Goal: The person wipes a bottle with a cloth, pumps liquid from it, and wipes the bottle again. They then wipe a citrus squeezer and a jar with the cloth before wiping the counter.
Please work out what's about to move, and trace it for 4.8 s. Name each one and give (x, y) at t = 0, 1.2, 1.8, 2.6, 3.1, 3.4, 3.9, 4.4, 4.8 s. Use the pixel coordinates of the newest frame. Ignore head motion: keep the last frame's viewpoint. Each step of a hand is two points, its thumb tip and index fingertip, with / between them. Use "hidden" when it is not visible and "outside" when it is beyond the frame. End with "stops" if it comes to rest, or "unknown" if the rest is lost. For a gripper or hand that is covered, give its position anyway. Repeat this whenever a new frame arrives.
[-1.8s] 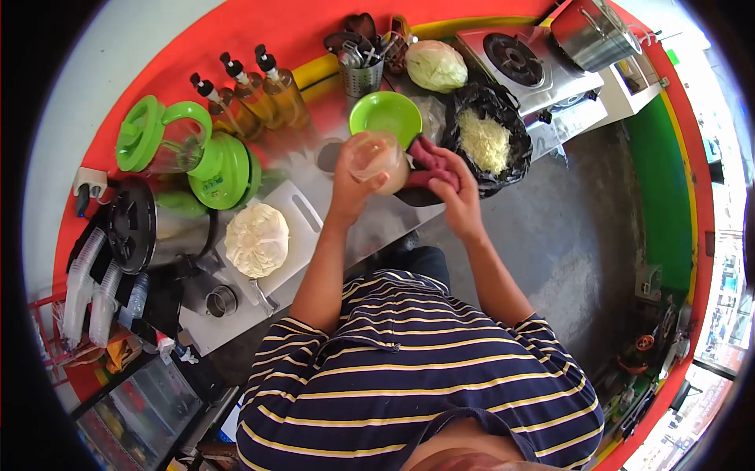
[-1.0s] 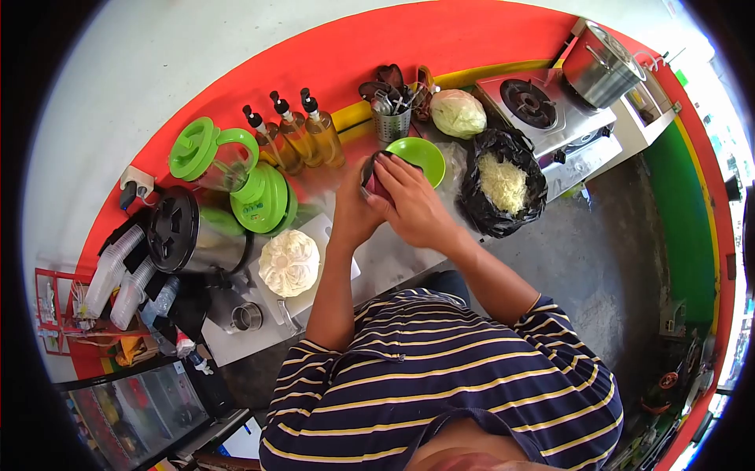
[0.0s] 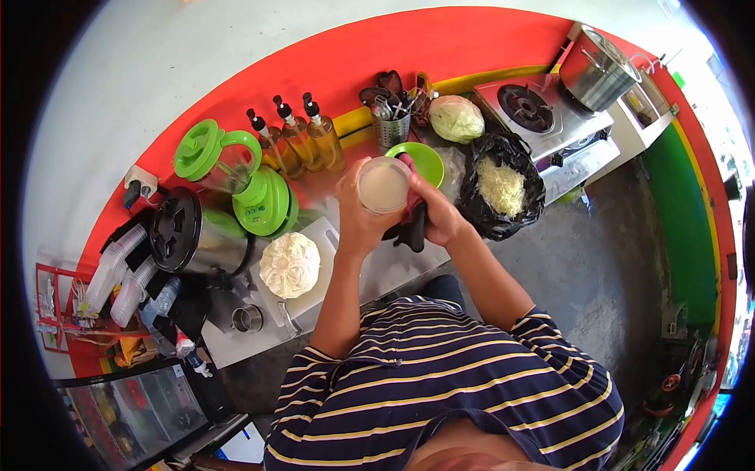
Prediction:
clear jar of white powder: (383, 186) (388, 179) (391, 191) (382, 214) (369, 196) (403, 205) (364, 182) (357, 184) (345, 179)
maroon and black cloth: (412, 218) (415, 183) (417, 169) (392, 198) (400, 192) (430, 190) (396, 181) (389, 176) (377, 179)
left hand: (405, 208)/(363, 160) (414, 199)/(372, 150) (415, 220)/(381, 169) (407, 231)/(376, 184) (398, 211)/(353, 171) (425, 233)/(385, 179) (395, 194)/(349, 161) (382, 191)/(349, 165) (358, 174)/(342, 162)
right hand: (408, 177)/(393, 174) (417, 147)/(395, 147) (401, 165)/(394, 168) (371, 185)/(358, 172) (407, 168)/(379, 175) (429, 159)/(396, 166) (411, 177)/(392, 166) (396, 158)/(373, 161) (387, 206)/(386, 165)

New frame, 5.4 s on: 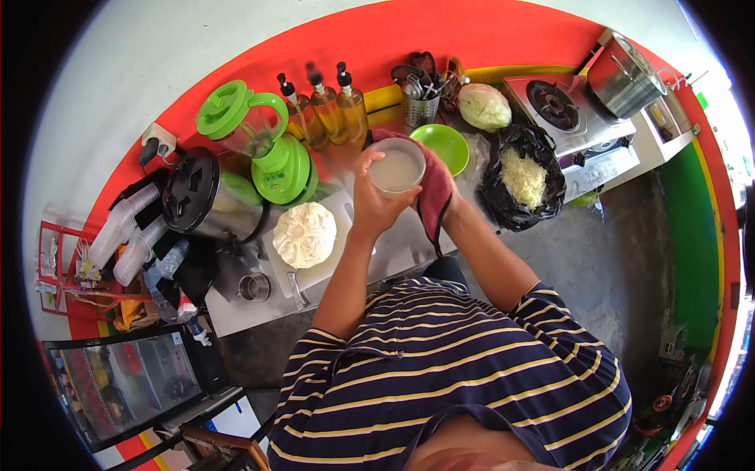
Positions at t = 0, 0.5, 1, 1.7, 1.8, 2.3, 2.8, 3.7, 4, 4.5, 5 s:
clear jar of white powder: (395, 167) (400, 178) (404, 195) (401, 145) (398, 138) (382, 129) (382, 121) (384, 110) stops
clear jar of dark brown powder: (388, 175) (388, 175) (388, 175) (388, 175) (388, 175) (388, 175) (388, 175) (388, 175) (388, 175) (382, 178) (383, 195)
maroon and black cloth: (433, 188) (436, 201) (434, 213) (433, 214) (433, 214) (433, 214) (433, 214) (433, 214) (433, 214) (433, 214) (424, 214)
left hand: (420, 190)/(381, 154) (421, 195)/(388, 163) (422, 210)/(395, 180) (412, 152)/(382, 125) (408, 144)/(381, 122) (383, 138)/(375, 129) (364, 138)/(348, 140) (368, 121)/(347, 129) (372, 132)/(355, 135) (399, 192)/(379, 164) (403, 207)/(373, 182)
right hand: (421, 145)/(394, 139) (433, 184)/(430, 178) (429, 223)/(439, 191) (399, 167)/(402, 127) (398, 155)/(401, 118) (389, 138)/(386, 109) (392, 132)/(379, 116) (386, 118)/(382, 101) (394, 135)/(385, 112) (395, 176)/(388, 165) (422, 209)/(422, 190)

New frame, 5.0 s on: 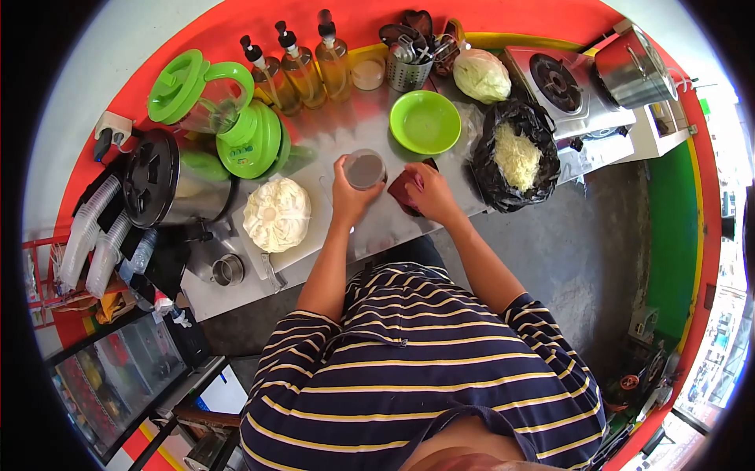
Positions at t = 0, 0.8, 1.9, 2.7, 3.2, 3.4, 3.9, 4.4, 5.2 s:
clear jar of dark brown powder: (363, 171) (414, 157) (334, 148) (371, 156) (418, 146) (409, 144) (365, 157) (402, 181) (384, 180)
maroon and black cloth: (407, 190) (423, 188) (369, 156) (390, 137) (422, 104) (418, 105) (409, 135) (420, 145) (423, 160)
left hand: (385, 186)/(353, 156) (433, 178)/(403, 128) (355, 151)/(317, 122) (391, 170)/(344, 124) (426, 196)/(384, 120) (417, 176)/(382, 116) (397, 174)/(370, 123) (397, 192)/(399, 149) (417, 213)/(399, 140)
right hand: (407, 188)/(407, 166) (455, 118)/(429, 119) (377, 176)/(382, 134) (369, 162)/(383, 117) (445, 132)/(412, 109) (440, 123)/(408, 109) (384, 203)/(369, 164) (401, 176)/(389, 133) (393, 235)/(385, 176)

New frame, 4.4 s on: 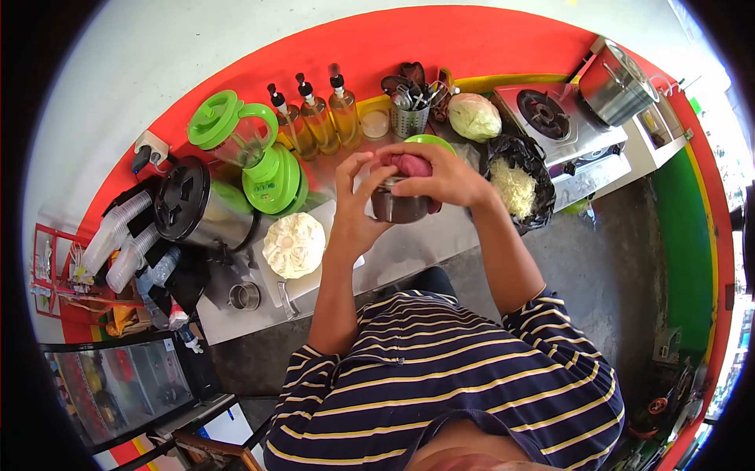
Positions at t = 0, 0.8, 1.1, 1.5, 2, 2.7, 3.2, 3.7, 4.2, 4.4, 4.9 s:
clear jar of dark brown powder: (399, 199) (380, 196) (389, 203) (368, 179) (385, 203) (358, 177) (362, 192) (366, 202) (387, 152) (387, 136) (375, 118)
maroon and black cloth: (412, 168) (414, 171) (398, 171) (409, 182) (415, 182) (400, 208) (404, 213) (402, 234) stops
left hand: (395, 210)/(392, 167) (408, 217)/(394, 164) (402, 214)/(387, 168) (388, 205)/(348, 156) (415, 228)/(376, 159) (385, 190)/(340, 149) (382, 203)/(348, 167) (382, 219)/(353, 176) (396, 164)/(374, 134) (391, 146)/(368, 131) (375, 128)/(359, 119)
right hand: (395, 189)/(386, 159) (387, 231)/(377, 178) (368, 190)/(348, 158) (401, 131)/(369, 135) (392, 178)/(390, 176) (399, 167)/(372, 166) (394, 196)/(386, 195) (402, 232)/(400, 195) (388, 176)/(396, 137) (384, 157)/(397, 123) (379, 133)/(386, 109)

